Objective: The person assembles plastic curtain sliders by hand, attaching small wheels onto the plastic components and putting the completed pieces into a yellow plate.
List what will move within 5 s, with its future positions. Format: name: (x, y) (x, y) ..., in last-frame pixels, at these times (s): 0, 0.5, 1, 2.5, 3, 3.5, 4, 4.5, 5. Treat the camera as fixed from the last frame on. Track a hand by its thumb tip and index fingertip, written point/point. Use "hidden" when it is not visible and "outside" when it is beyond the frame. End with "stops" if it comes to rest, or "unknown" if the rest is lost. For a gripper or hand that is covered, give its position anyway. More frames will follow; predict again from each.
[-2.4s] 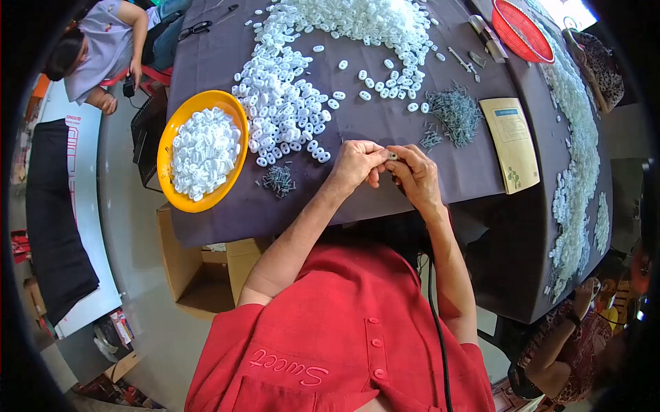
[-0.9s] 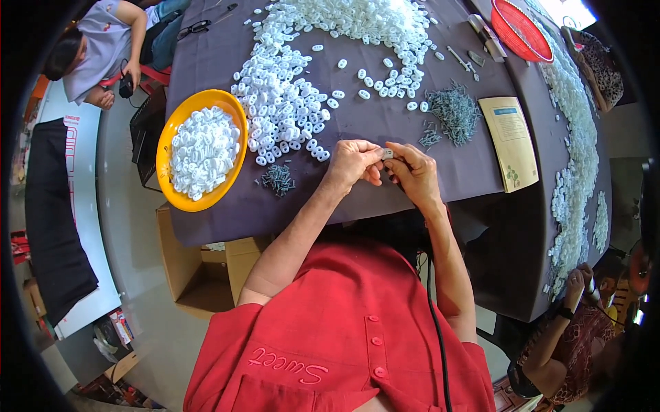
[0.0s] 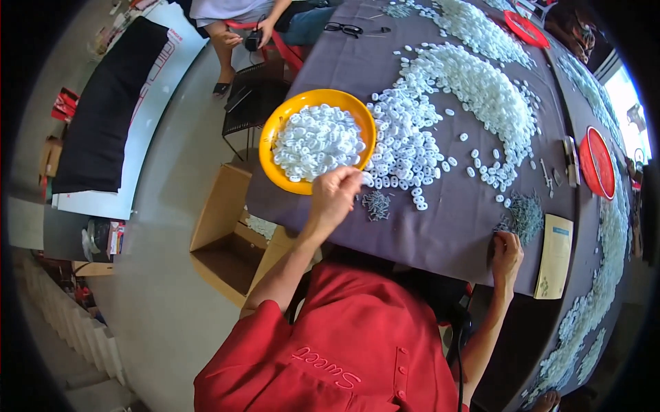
white plastic curtain slider: (366, 178) (321, 152) hidden hidden hidden hidden hidden hidden hidden
handful of white plastic slider bodies: hidden hidden hidden hidden (496, 107) (487, 172) (475, 182) stops
left hand: (360, 175)/(362, 179) (322, 150)/(322, 153) (364, 153)/(361, 149) (499, 161)/(500, 160) (490, 120)/(490, 112) (476, 178)/(485, 173) (473, 162)/(486, 165) (485, 151)/(485, 147) (485, 192)/(485, 194)

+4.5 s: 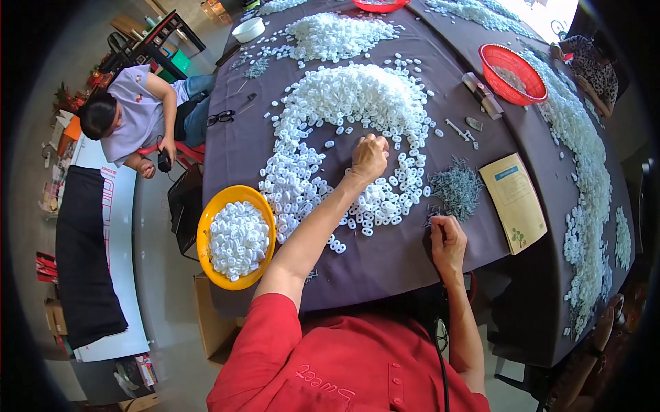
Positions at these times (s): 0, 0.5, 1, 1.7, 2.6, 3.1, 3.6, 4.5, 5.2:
small slider wheel with metal pin: hidden (395, 206) (398, 240) (390, 242) (393, 248) (397, 251) (395, 250) (377, 247) (387, 241)
white plastic curtain slider: hidden hidden hidden hidden hidden hidden hidden (374, 228) (394, 233)
left hand: (386, 153)/(384, 149) (392, 201)/(395, 201) (391, 237)/(394, 235) (386, 241)/(389, 241) (390, 244)/(391, 249) (395, 249)/(397, 252) (392, 249)/(394, 250) (371, 247)/(374, 245) (383, 239)/(386, 240)
right hand: (437, 224)/(437, 220) (436, 221)/(436, 218) (406, 235)/(403, 234) (397, 238)/(394, 236) (400, 246)/(397, 241) (403, 250)/(399, 247) (400, 249)/(398, 241) (378, 228)/(377, 223) (399, 235)/(396, 228)

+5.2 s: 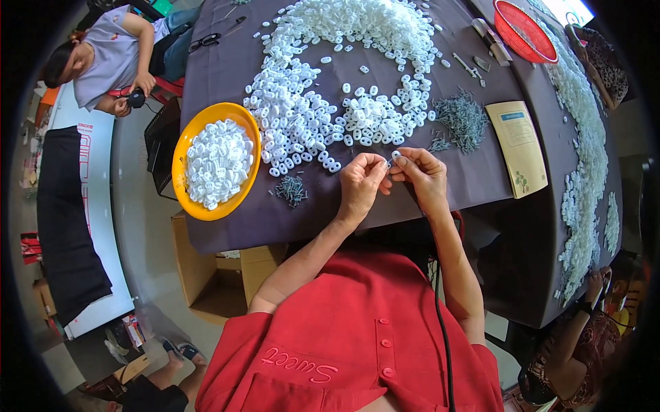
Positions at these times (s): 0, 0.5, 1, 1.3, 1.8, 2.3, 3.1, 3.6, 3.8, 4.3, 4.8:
white plastic curtain slider: (396, 156) (396, 156) (395, 157) (393, 160) (395, 157) (397, 159) (398, 164) (398, 166) (398, 166) (393, 165) (389, 170)
right hand: (401, 158)/(398, 151) (402, 159)/(398, 151) (401, 158)/(398, 152) (400, 160)/(396, 154) (395, 165)/(396, 151) (395, 168)/(399, 155) (394, 171)/(396, 154) (392, 172)/(396, 159) (394, 170)/(396, 160) (391, 172)/(394, 157) (393, 177)/(394, 167)

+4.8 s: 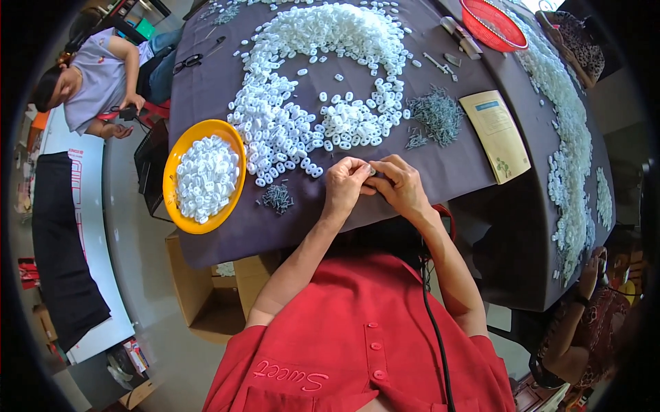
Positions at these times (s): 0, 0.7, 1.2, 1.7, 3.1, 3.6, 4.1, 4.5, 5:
white plastic curtain slider: (371, 170) (375, 166) (328, 162) (211, 178) hidden hidden hidden hidden hidden
small slider wheel with metal pin: hidden hidden hidden hidden hidden hidden (325, 97) (359, 145) (372, 163)
left hand: (368, 164)/(371, 167) (368, 162)/(374, 165) (319, 164)/(320, 163) (218, 175)/(215, 170) (363, 138)/(361, 129) (326, 109)/(325, 106) (326, 112)/(323, 109) (357, 147)/(359, 142) (374, 164)/(375, 161)
right hand: (375, 177)/(375, 166) (416, 146)/(413, 143) (422, 150)/(421, 148) (420, 152)/(418, 147) (415, 156)/(413, 152) unknown

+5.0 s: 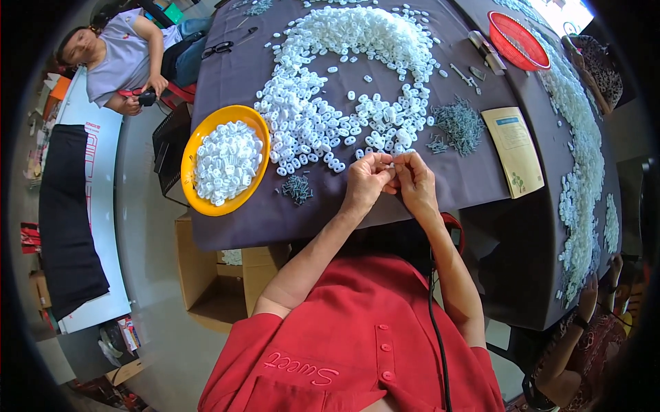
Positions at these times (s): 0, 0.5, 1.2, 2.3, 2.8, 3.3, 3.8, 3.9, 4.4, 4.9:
white plastic curtain slider: hidden hidden hidden hidden hidden (383, 149) (397, 153) (403, 152) (403, 165) (404, 162)
right hand: (400, 164)/(399, 163) (400, 167)/(401, 160) (399, 171)/(398, 164) (397, 173)/(397, 165) (409, 148)/(408, 144) (386, 151)/(386, 145) (400, 155)/(401, 151) (405, 156)/(403, 152) (402, 166)/(400, 160) (408, 165)/(407, 160)

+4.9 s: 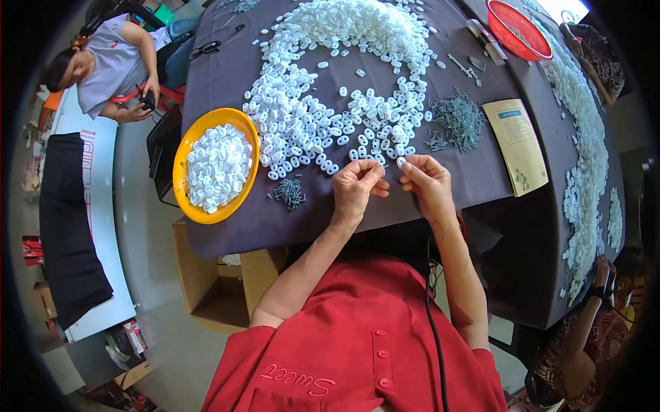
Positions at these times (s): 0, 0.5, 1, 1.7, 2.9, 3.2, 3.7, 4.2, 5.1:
white plastic curtain slider: (401, 162) (395, 163) (390, 164) stops
left hand: (379, 167)/(381, 166) (381, 167)/(382, 167) (381, 167)/(385, 168) (385, 171)/(387, 172) (389, 168)/(391, 171) (388, 168)/(390, 173) (389, 172)/(392, 175) (385, 170)/(387, 172) (387, 167)/(388, 171)
right hand: (405, 165)/(405, 160) (400, 166)/(399, 159) (395, 167)/(393, 162) (394, 170)/(393, 164) (391, 179)/(394, 164) (390, 179)/(398, 161) (398, 172)/(394, 167) (397, 173)/(394, 165) (389, 178)/(394, 161)

